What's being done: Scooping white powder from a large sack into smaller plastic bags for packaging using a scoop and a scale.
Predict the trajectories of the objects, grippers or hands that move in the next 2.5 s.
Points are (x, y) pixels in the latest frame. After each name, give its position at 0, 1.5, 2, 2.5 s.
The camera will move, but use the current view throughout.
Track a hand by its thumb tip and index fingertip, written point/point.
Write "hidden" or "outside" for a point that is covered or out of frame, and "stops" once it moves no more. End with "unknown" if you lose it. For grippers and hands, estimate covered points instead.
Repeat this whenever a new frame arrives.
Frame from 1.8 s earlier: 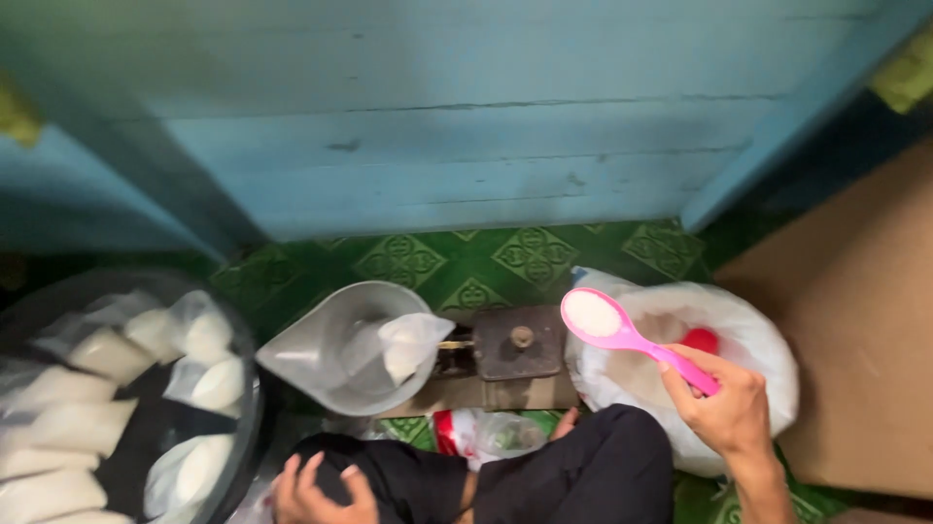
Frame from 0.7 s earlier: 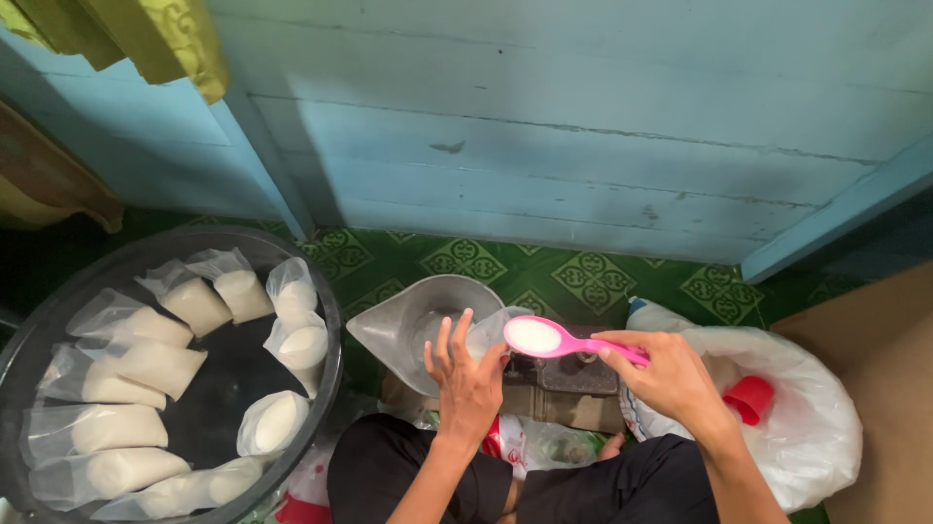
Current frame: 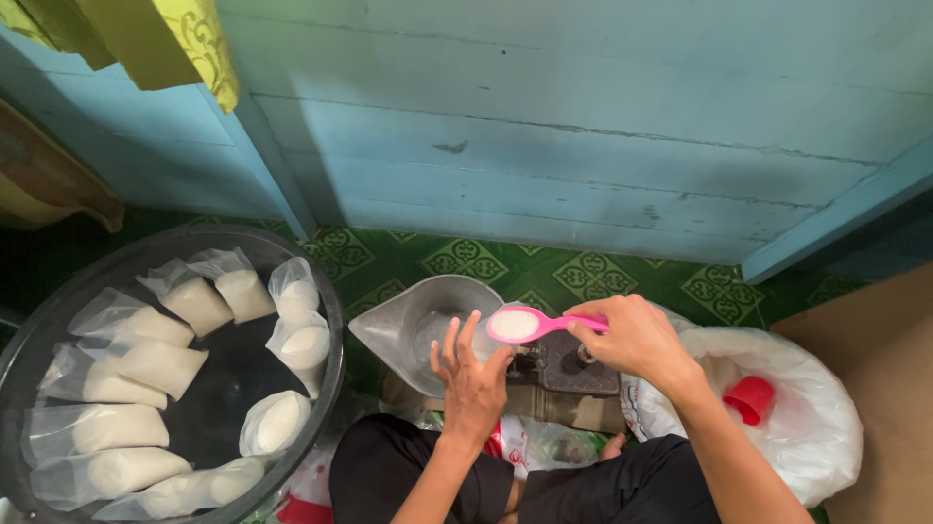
pink plastic spoon: (542, 325) (518, 325) stops
left hand: (502, 357)/(509, 362) (395, 479)/(375, 460) stops
right hand: (574, 324)/(568, 320) (542, 326)/(535, 318) (543, 330)/(533, 319) (547, 329)/(542, 333)

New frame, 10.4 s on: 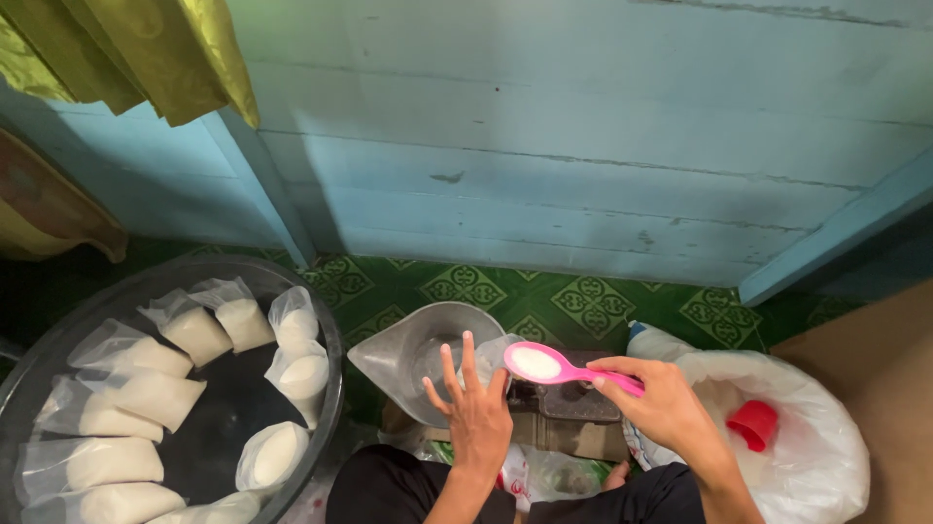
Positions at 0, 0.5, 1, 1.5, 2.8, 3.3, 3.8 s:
pink plastic spoon: (566, 371) (544, 360) (526, 352) (517, 351) (517, 348) (514, 352) (502, 359)
left hand: (488, 393)/(503, 384) (500, 389)/(506, 378) (499, 403)/(502, 391) (408, 487)/(392, 484) (405, 493)/(388, 487) stops
right hand: (599, 380)/(588, 372) (575, 365)/(564, 360) (552, 355)/(546, 353) (546, 353)/(539, 350) (544, 348)/(539, 344) (529, 355)/(532, 346) (536, 375)/(522, 355)

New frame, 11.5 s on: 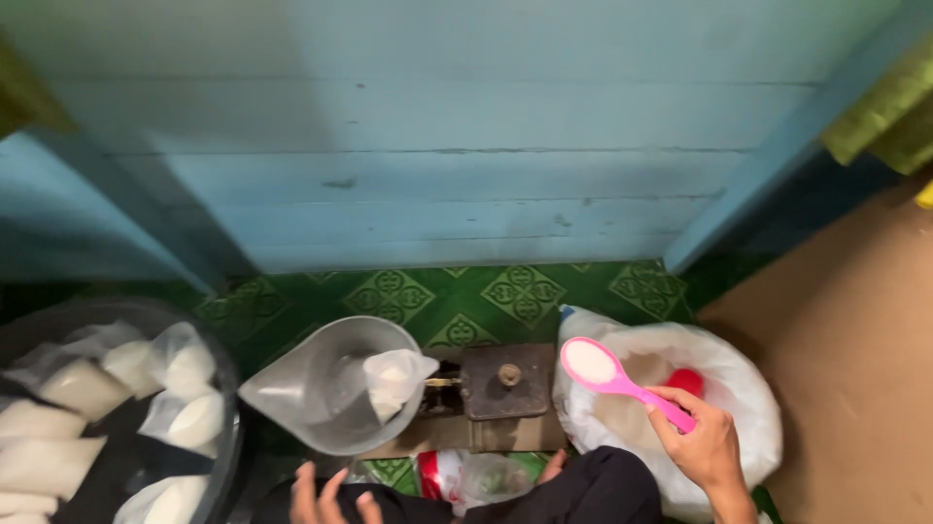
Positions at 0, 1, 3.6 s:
pink plastic spoon: (620, 381) (431, 385) (390, 373)
left hand: (359, 491)/(343, 475) (394, 424)/(394, 407) unknown
right hand: (652, 410)/(649, 392) (471, 392)/(460, 388) (420, 371)/(423, 367)

